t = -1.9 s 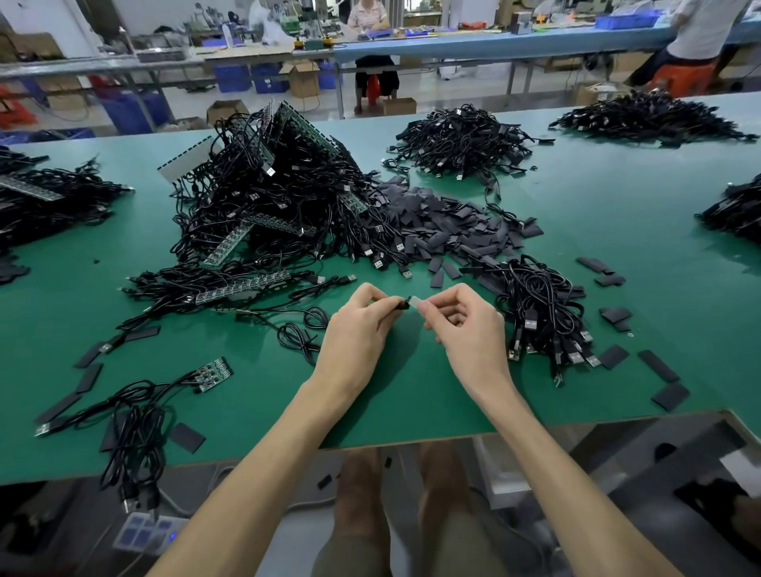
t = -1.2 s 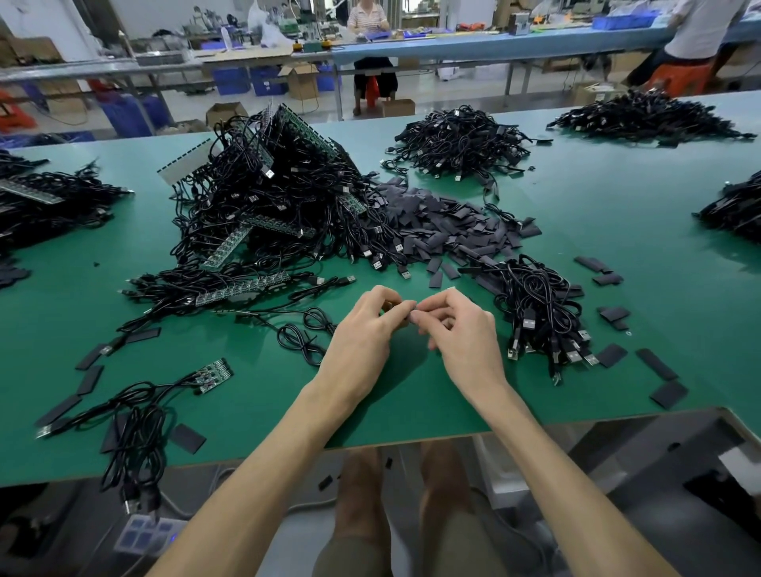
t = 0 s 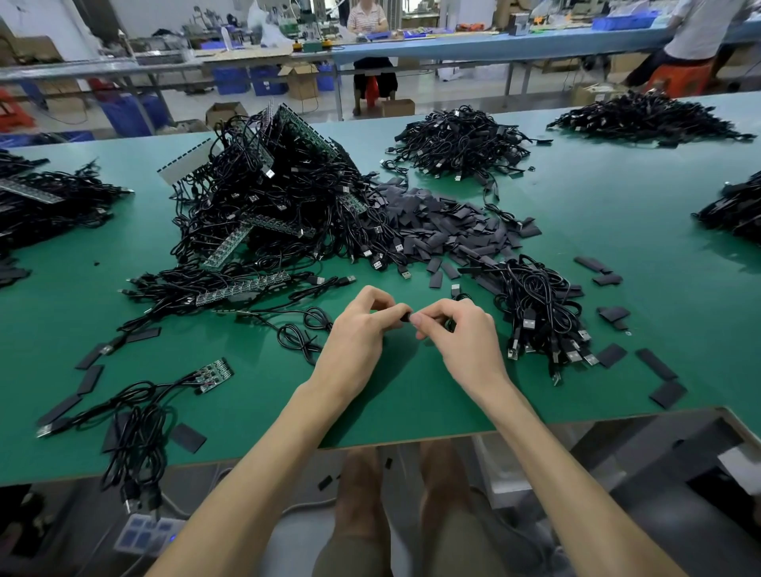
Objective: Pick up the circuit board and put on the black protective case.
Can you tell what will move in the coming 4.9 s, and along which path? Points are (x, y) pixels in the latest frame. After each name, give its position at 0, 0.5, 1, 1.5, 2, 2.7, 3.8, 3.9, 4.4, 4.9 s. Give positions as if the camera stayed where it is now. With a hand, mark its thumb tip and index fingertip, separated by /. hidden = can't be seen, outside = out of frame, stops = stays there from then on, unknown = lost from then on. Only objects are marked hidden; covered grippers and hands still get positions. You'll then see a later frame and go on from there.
black USB cable with circuit board: (452, 316) (456, 299) (456, 314) (452, 318) (437, 324) (499, 263) hidden hidden hidden hidden
black USB cable with circuit board: (315, 318) (315, 318) (315, 318) (315, 318) (315, 318) (315, 318) (315, 318) (315, 318) (385, 332) (451, 398)
black USB cable with circuit board: (296, 338) (296, 338) (296, 338) (296, 338) (296, 338) (296, 338) (296, 338) (296, 338) (354, 358) (401, 393)
joined circuit boards with two black cables: (303, 294) (303, 294) (303, 294) (303, 294) (303, 294) (303, 294) (303, 294) (303, 294) (361, 304) (366, 319)
flat black protective sleeve: (405, 316) (406, 318) (403, 311) (400, 312) (445, 268) (490, 224) hidden hidden hidden hidden
left hand: (407, 307)/(404, 308) (402, 324)/(406, 320) (383, 305)/(389, 303) (379, 303)/(387, 303) (431, 343)/(430, 307) (483, 227)/(489, 234) (388, 292)/(395, 284) (366, 295)/(381, 284) (330, 310)/(317, 286) (382, 325)/(382, 322)
right hand: (414, 316)/(413, 325) (413, 318)/(413, 327) (417, 316)/(418, 320) (413, 318)/(414, 321) (449, 288)/(446, 289) (424, 323)/(417, 331) (425, 311)/(420, 303) (427, 310)/(421, 302) (424, 314)/(419, 306) (403, 330)/(400, 318)

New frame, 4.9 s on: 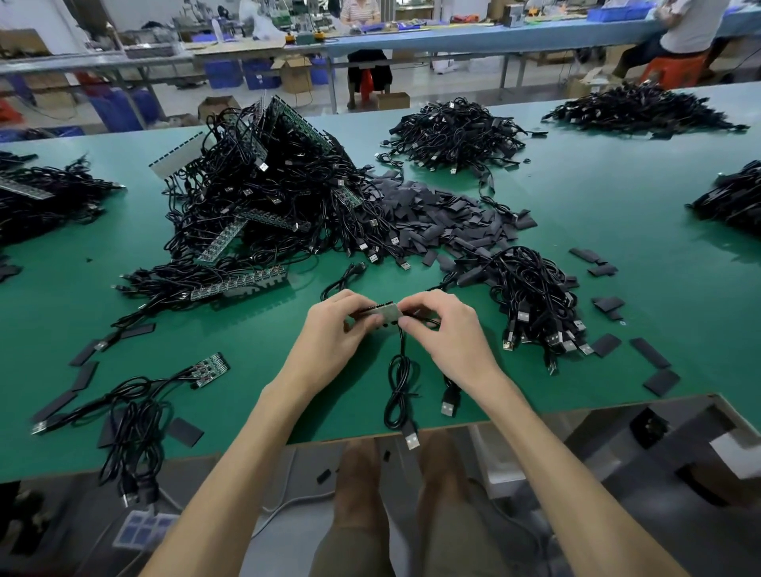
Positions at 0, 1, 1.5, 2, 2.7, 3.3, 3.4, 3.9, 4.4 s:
black USB cable with circuit board: (449, 387) (456, 382) (454, 372) stops
black USB cable with circuit board: (400, 383) (400, 385) (380, 383) (299, 362) stops
joined circuit boards with two black cables: (363, 309) (360, 307) (387, 293) (326, 294) stops
flat black protective sleeve: hidden hidden hidden hidden hidden (431, 314) (427, 302) (407, 308) (400, 302)
left hand: (380, 316)/(379, 313) (371, 311)/(358, 308) (346, 324)/(378, 302) (379, 284)/(396, 264) (423, 300)/(425, 295) (422, 314)/(414, 315) (414, 309)/(411, 312) (395, 310)/(394, 305) (394, 309)/(398, 302)
right hand: (401, 321)/(397, 309) (426, 289)/(426, 302) (445, 284)/(440, 294) (444, 283)/(439, 289) (454, 282)/(451, 288) (451, 284)/(447, 290) (454, 282)/(450, 287) (417, 303)/(417, 298) (430, 290)/(421, 298)

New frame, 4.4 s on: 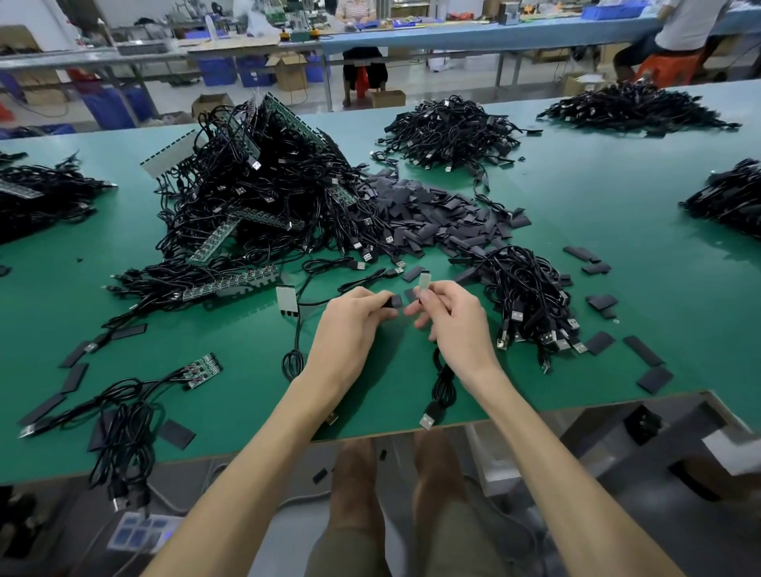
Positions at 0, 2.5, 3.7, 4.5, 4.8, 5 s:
flat black protective sleeve: (395, 302) (393, 307) (395, 313) (390, 306) (405, 284) (420, 272)
left hand: (388, 309)/(392, 302) (388, 309)/(397, 293) (381, 302)/(380, 311) (381, 289)/(376, 297) (395, 292)/(390, 301) (412, 305)/(414, 322)
right hand: (425, 290)/(416, 298) (412, 304)/(413, 308) (410, 316)/(411, 312) (403, 310)/(399, 315) (419, 296)/(415, 300) (430, 286)/(428, 284)

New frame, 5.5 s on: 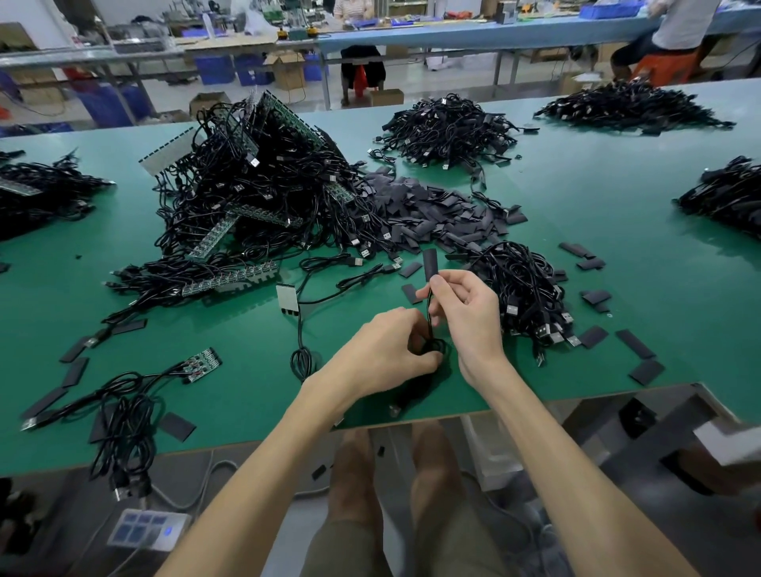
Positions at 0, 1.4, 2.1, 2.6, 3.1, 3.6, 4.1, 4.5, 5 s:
black USB cable with circuit board: (303, 360) (309, 377) (359, 379) (359, 380) (362, 384) (425, 371) (428, 373) (430, 375) (430, 380)
joined circuit boards with two black cables: (316, 293) (318, 295) (371, 301) (374, 305) (369, 299) (325, 294) stops
left hand: (443, 356)/(424, 342) (309, 288)/(289, 280) (388, 309)/(391, 300) (392, 312)/(388, 306) (381, 305)/(376, 303) (377, 306)/(392, 279) (418, 310)/(415, 299) (414, 305)/(398, 309) (409, 291)/(398, 311)
right hand: (437, 282)/(433, 283) (440, 286)/(443, 271) (397, 307)/(397, 305) (395, 313)/(406, 314) (398, 303)/(405, 308) (455, 271)/(451, 276) (446, 277)/(441, 282) (438, 279)/(434, 286) (413, 299)/(411, 297)

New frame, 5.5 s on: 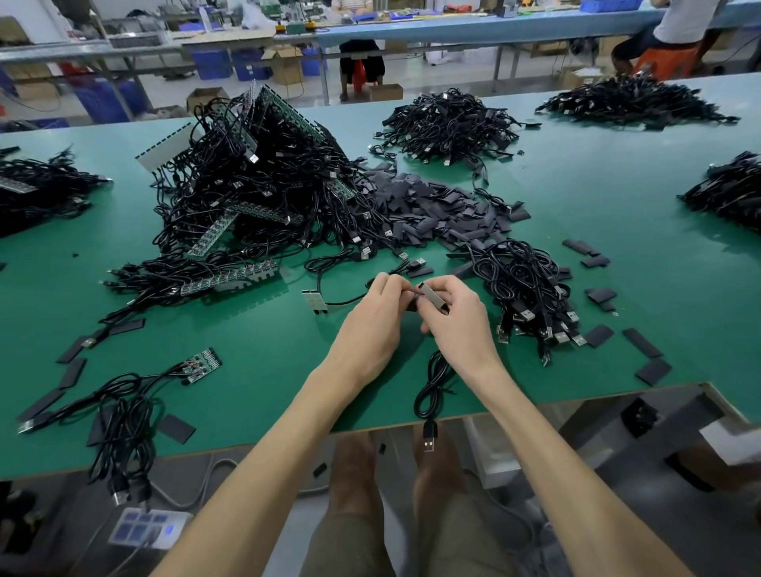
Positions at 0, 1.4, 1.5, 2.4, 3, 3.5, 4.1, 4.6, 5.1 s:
flat black protective sleeve: (411, 300) (394, 288) (396, 288) (401, 300) (406, 305) (399, 301) stops
left hand: (410, 293)/(407, 296) (374, 295)/(390, 287) (376, 294)/(391, 285) (401, 295)/(402, 300) (398, 304)/(404, 299) (386, 302)/(396, 294) (391, 308)/(405, 301) (385, 296)/(387, 292) (389, 297)/(388, 295)
right hand: (421, 296)/(420, 293) (419, 290)/(415, 290) (411, 291)/(416, 290) (411, 300)/(419, 297) (411, 305)/(420, 298) (411, 302)/(412, 304) (407, 307)/(413, 308) stops

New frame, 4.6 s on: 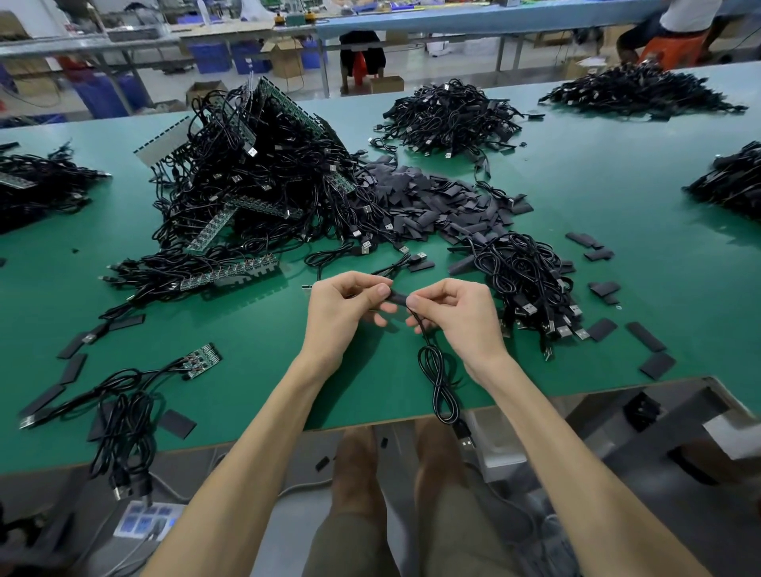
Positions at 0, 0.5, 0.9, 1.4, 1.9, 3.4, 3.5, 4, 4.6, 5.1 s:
black USB cable with circuit board: (438, 379) (440, 381) (438, 379) (438, 383) (439, 388) (441, 375) (442, 373) (433, 344) (496, 270) (496, 270)
joined circuit boards with two black cables: (320, 274) (320, 274) (320, 274) (320, 274) (320, 274) (320, 274) (320, 274) (320, 274) (320, 274) (344, 290)
flat black protective sleeve: (397, 299) (400, 300) (395, 295) (395, 298) (398, 304) (414, 270) (419, 259) hidden hidden hidden
left hand: (386, 290)/(388, 286) (390, 292)/(388, 289) (383, 285)/(383, 286) (383, 286)/(384, 295) (387, 289)/(386, 300) (437, 309)/(436, 334) (442, 302)/(440, 328) (468, 280)/(463, 309) (431, 247)/(446, 236) (344, 304)/(345, 293)
right hand: (409, 301)/(414, 301) (409, 305)/(418, 304) (408, 301)/(416, 300) (409, 305)/(418, 304) (411, 310)/(420, 306) (429, 271)/(431, 277) (441, 259)/(426, 281) (433, 272)/(428, 291) (425, 289)/(417, 289) (418, 294)/(416, 288)

